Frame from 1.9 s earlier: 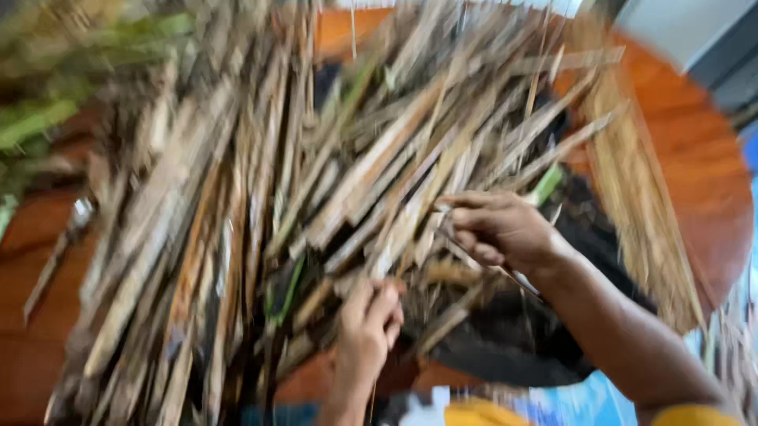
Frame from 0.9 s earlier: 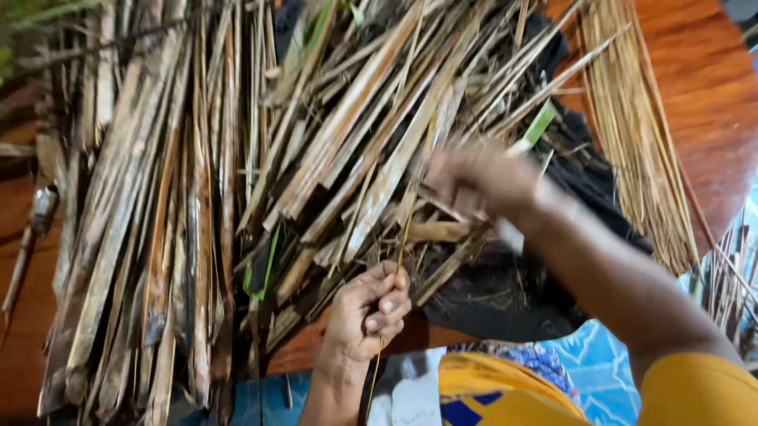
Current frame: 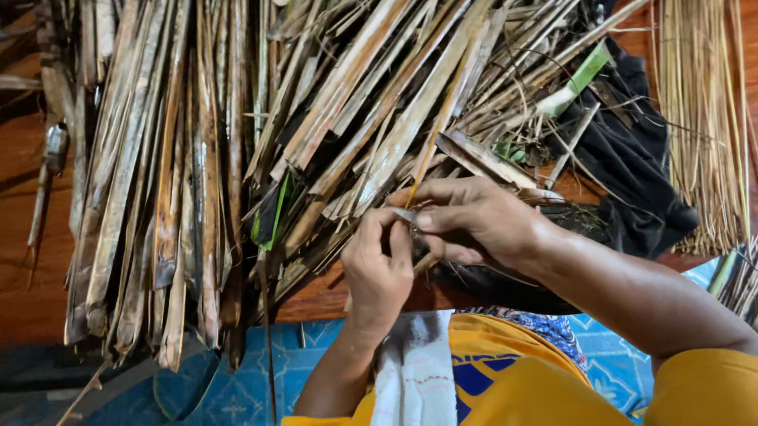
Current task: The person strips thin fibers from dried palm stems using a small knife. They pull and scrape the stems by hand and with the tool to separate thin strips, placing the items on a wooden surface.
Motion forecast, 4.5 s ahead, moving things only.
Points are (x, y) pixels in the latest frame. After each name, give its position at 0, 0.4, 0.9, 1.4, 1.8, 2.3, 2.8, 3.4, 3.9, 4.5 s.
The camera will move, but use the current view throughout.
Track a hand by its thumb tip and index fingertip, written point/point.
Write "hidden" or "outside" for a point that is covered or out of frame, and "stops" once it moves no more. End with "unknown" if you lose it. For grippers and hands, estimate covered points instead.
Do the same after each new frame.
small knife with black handle: (456, 237) (559, 139) (487, 195) (428, 252) (527, 143) (465, 186) (404, 228) (579, 179) (533, 194) (485, 241)
thin yellow palm rib: (426, 160) (402, 148) (421, 103) (397, 125) (392, 135) (401, 117) (408, 101) (476, 132) (475, 134) (475, 120)
left hand: (399, 216)/(403, 214) (357, 243)/(360, 243) (366, 236)/(369, 241) (355, 220)/(353, 221) (340, 233)/(339, 240) (348, 264)/(349, 258) (341, 260)/(336, 260) (390, 229)/(386, 229) (391, 227)/(387, 228) (382, 226)/(377, 231)
right hand: (422, 215)/(401, 205) (515, 70)/(494, 48) (426, 153)/(430, 165) (385, 221)/(365, 210) (484, 55)/(464, 35) (442, 135)/(419, 138) (374, 200)/(369, 210) (567, 69)/(539, 54) (496, 137)/(496, 130) (435, 185)/(422, 190)

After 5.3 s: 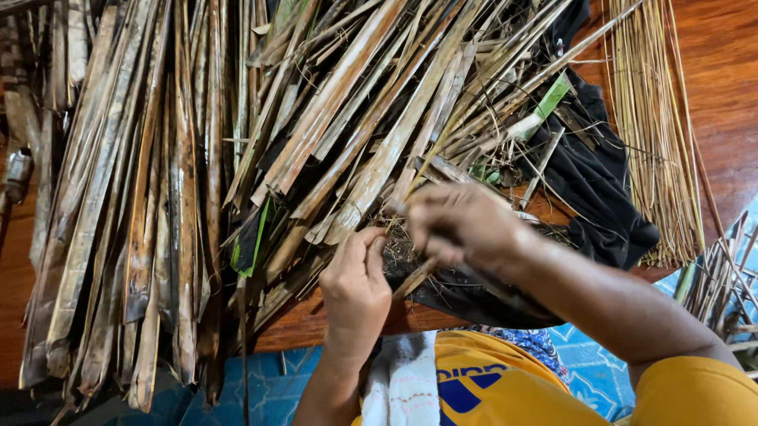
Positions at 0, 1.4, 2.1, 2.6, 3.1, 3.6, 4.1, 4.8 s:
small knife with black handle: (456, 258) (475, 235) stops
thin yellow palm rib: (432, 151) (705, 176) (673, 131) (694, 155) (743, 128) (718, 111) (694, 94) (670, 84)
left hand: (373, 240)/(379, 234) (301, 223)/(254, 194) (363, 226)/(345, 205) (363, 226)/(345, 206) (360, 230)/(342, 209) (359, 229)/(341, 209) (351, 236)/(332, 216) (354, 236)/(335, 219)
right hand: (412, 205)/(408, 222) (757, 173)/(751, 154) (681, 134)/(687, 119) (747, 145)/(728, 118) outside outside (727, 163)/(717, 139) (631, 108)/(671, 83)

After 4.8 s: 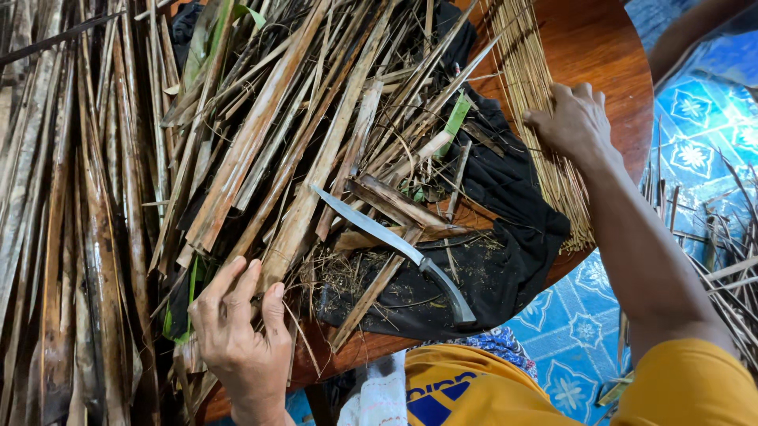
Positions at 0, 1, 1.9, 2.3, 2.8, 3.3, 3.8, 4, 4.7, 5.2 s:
small knife with black handle: (409, 251) (409, 251) (395, 231) (403, 217) (403, 217) (432, 180) (456, 172) (472, 157) (433, 86) (415, 65)
pale tan palm leaf strip: (328, 148) (328, 148) (331, 128) (333, 140) (333, 140) hidden hidden hidden hidden hidden
bunch of dried palm leaf strips: hidden (255, 128) (255, 128) (255, 128) (301, 121) (324, 115) (305, 116) (289, 119) (292, 141) (290, 131)
left hand: (279, 278)/(258, 265) (257, 288)/(252, 293) (287, 265)/(280, 249) (270, 223)/(225, 205) (286, 206)/(289, 177) (335, 218)/(308, 166) (290, 201)/(273, 176) (278, 200)/(259, 175) (349, 258)/(296, 215) (316, 242)/(313, 195)
right hand: (523, 113)/(552, 87) (438, 172)/(433, 187) (389, 228)/(378, 207) (396, 200)/(396, 184) (397, 202)/(386, 182) (431, 164)/(419, 148) (456, 138)/(444, 120) (476, 121)/(466, 103) (418, 50)/(413, 53) (404, 26)/(396, 34)

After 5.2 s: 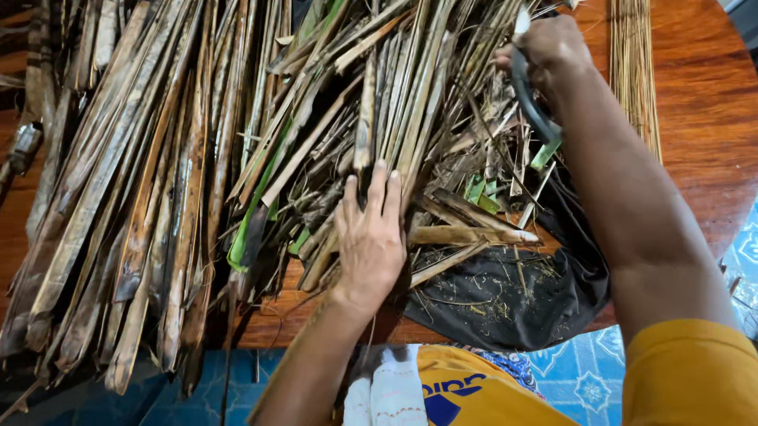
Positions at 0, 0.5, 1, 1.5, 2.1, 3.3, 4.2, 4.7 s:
small knife with black handle: (521, 77) (578, 124) (569, 179) (628, 209) (543, 226) (553, 203) (503, 225) (494, 225)
bunch of dried palm leaf strips: (403, 106) (385, 131) stops
olive-brown palm leaf strip: hidden (354, 277) (363, 263) (341, 300) (372, 250) hidden hidden hidden
left hand: (381, 219)/(394, 174) (331, 328)/(277, 282) (319, 324)/(307, 306) (298, 384)/(276, 376) (347, 298)/(328, 297) (361, 277)/(295, 224) (170, 199)/(155, 192) (216, 205)/(216, 204)
right hand: (524, 36)/(513, 42) (564, 88)/(564, 68) (568, 167)/(572, 116) (620, 228)/(629, 170) (541, 231)/(550, 182) (556, 177)/(548, 149) (496, 225)/(503, 211) (490, 222)/(487, 199)

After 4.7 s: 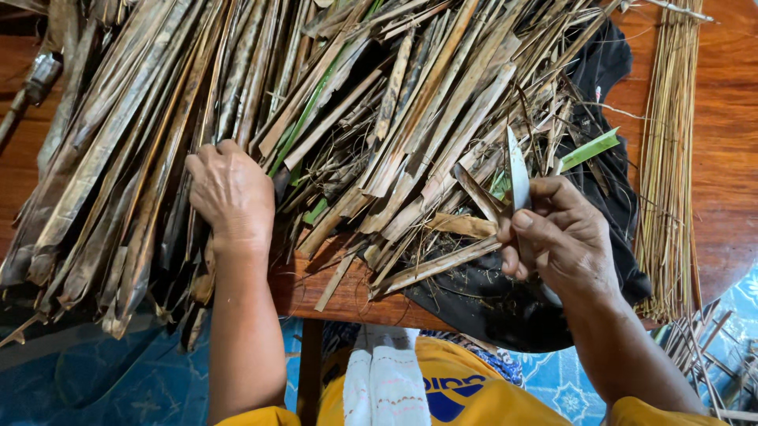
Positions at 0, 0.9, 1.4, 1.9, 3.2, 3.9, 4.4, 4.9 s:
small knife with black handle: (523, 219) (520, 198) (511, 229) (524, 203) (593, 190) (567, 188) (555, 188) (604, 158)
broad orange-brown palm leaf: (225, 130) (372, 111) (474, 106) (459, 93) (455, 94) (463, 93) stops
left hand: (234, 163)/(234, 162) (324, 199)/(328, 188) (410, 198)/(419, 194) (438, 153)/(444, 151) (427, 155)/(437, 150) (431, 159)/(439, 155) (432, 162)/(439, 155) (432, 165)/(440, 159)
right hand: (521, 215)/(520, 192) (505, 169)/(495, 138) (499, 214)/(480, 156) (524, 185)/(510, 144) (614, 117)/(609, 97) (585, 125)/(571, 103) (568, 132)/(554, 109) (626, 108)/(622, 89)

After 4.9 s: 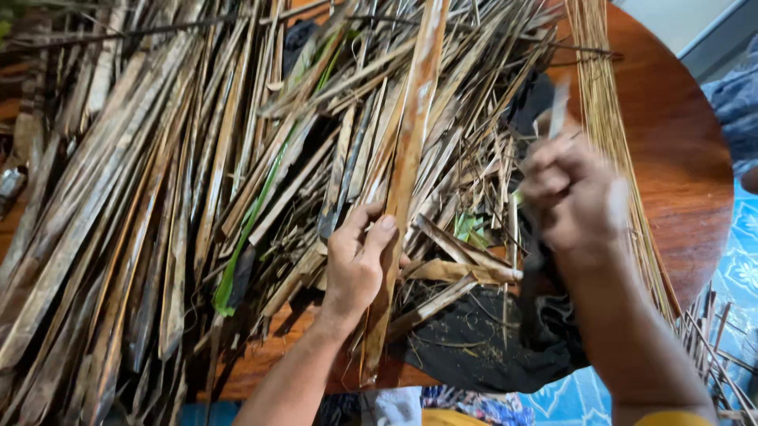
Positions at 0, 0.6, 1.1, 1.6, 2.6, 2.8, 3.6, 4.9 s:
small knife with black handle: (545, 189) (457, 245) (452, 251) (462, 256) (468, 256) (491, 242) (489, 236) (469, 253)
broad orange-brown palm leaf: (410, 148) (422, 150) (432, 162) (436, 170) (429, 171) (430, 179) (433, 190) (445, 174)
left hand: (389, 219)/(397, 211) (396, 222)/(406, 220) (397, 224)/(408, 229) (407, 239)/(414, 255) (400, 231)/(410, 238) (399, 234)/(412, 243) (404, 243)/(406, 253) (409, 228)/(417, 248)
right hand: (552, 144)/(545, 128) (429, 220)/(406, 186) (420, 231)/(398, 201) (445, 240)/(417, 213) (443, 216)/(421, 184) (462, 196)/(442, 167) (458, 184)/(445, 165) (449, 232)/(434, 214)

